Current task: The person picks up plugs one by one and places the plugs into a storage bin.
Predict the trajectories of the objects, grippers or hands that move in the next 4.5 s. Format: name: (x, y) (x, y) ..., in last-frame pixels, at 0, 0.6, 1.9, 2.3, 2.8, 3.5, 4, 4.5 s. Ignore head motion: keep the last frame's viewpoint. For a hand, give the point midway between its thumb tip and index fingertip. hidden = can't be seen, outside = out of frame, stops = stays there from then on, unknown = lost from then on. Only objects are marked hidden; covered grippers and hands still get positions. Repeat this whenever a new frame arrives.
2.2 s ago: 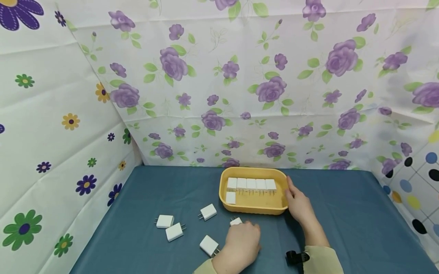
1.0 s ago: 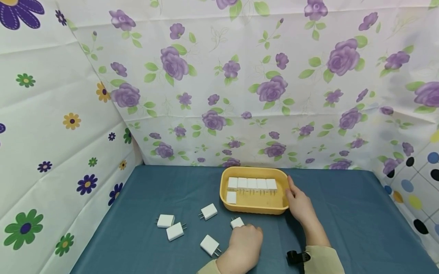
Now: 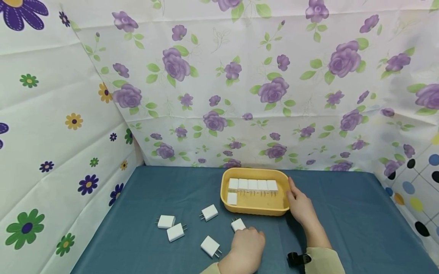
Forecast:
white charger plug: hidden hidden hidden hidden (259, 223) (249, 191) (250, 195) (250, 196)
left hand: (254, 242) (254, 243) (254, 243) (254, 245) (260, 224) (248, 189) (247, 196) (246, 198)

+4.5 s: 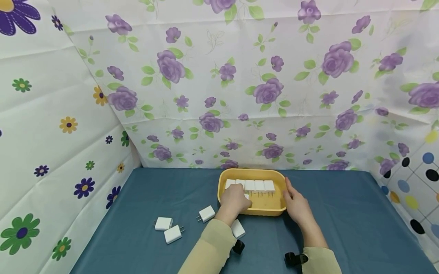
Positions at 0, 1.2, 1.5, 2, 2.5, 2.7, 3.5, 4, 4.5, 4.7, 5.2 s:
left hand: (243, 198) (239, 195) (239, 193) (242, 190) (247, 191) (251, 213) (243, 228) (239, 229) (237, 229) (237, 229) (241, 232)

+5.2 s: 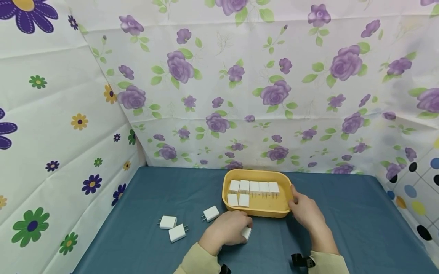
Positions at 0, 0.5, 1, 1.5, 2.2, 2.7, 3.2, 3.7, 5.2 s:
white charger plug: (246, 233) (248, 234) (251, 230) (254, 225) (249, 198) (256, 195) stops
left hand: (246, 233) (248, 233) (253, 230) (255, 225) (250, 195) (254, 193) (255, 198) stops

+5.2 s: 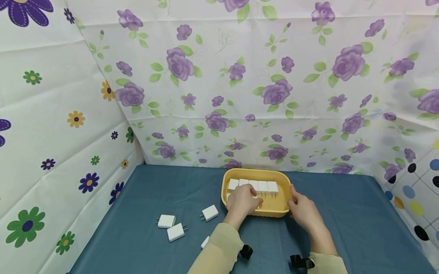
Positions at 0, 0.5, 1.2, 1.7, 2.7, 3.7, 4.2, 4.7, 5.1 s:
white charger plug: (205, 243) (205, 243) (205, 243) (205, 243) hidden (229, 239) (231, 236) (234, 234) (239, 226)
left hand: (255, 196) (254, 190) (239, 187) (227, 204) (222, 242) (228, 240) (233, 238) (236, 233) (241, 224)

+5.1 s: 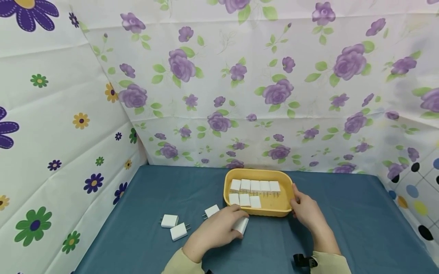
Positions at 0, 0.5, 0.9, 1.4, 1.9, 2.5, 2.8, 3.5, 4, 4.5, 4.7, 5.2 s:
white charger plug: (241, 225) (255, 198) (266, 197) (267, 201) (269, 200) (268, 200) (268, 200) (268, 198) (267, 202) stops
left hand: (244, 224) (257, 195) (268, 194) (269, 199) (270, 199) (270, 199) (270, 199) (270, 198) (268, 189) (248, 177) (230, 176) (210, 191)

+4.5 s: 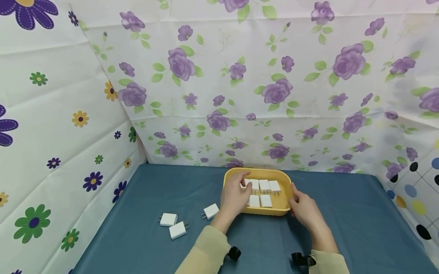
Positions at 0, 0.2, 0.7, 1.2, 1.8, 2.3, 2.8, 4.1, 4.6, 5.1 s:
white charger plug: (211, 211) (211, 211) (211, 211) (212, 213) (214, 209) (214, 210) (214, 210) (203, 197) (204, 190) (213, 186)
left hand: (247, 176) (229, 176) (209, 190) (213, 199) (215, 205) (215, 209) (215, 209) (205, 194) (206, 186) (214, 183)

